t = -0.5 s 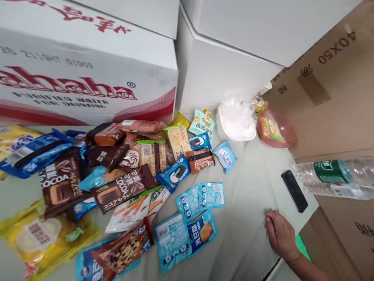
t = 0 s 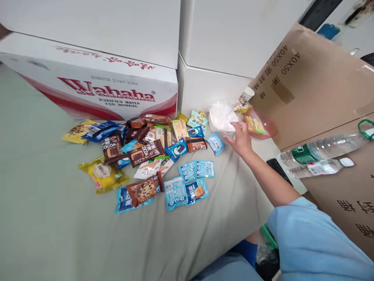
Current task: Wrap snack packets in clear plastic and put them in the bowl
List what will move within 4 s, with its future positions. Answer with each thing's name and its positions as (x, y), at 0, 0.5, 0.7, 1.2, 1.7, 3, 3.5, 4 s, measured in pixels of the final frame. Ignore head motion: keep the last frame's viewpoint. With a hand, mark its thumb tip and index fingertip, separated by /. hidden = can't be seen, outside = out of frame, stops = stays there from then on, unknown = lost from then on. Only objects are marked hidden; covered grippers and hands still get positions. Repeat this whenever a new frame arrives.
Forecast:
clear plastic bag: (229, 123) (240, 163) (209, 205) (209, 210) (189, 226) (193, 239) (190, 248) (201, 255)
right hand: (227, 134)/(229, 128) (252, 165)/(250, 162) (222, 206)/(222, 201) (222, 222)/(223, 214) (218, 239)/(210, 229) (219, 211)/(216, 205) (203, 224)/(204, 218) (208, 234)/(205, 223)

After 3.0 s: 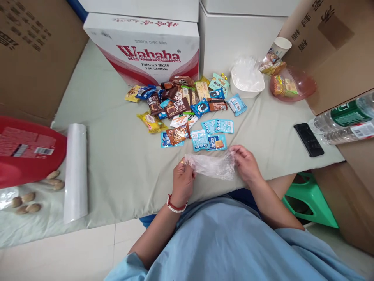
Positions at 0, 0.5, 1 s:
clear plastic bag: (211, 165) (209, 170) (216, 175)
left hand: (195, 159)/(194, 165) (195, 162)/(192, 159) (209, 163)/(211, 158)
right hand: (233, 151)/(231, 150) (219, 154)/(220, 156) (222, 159)/(221, 158)

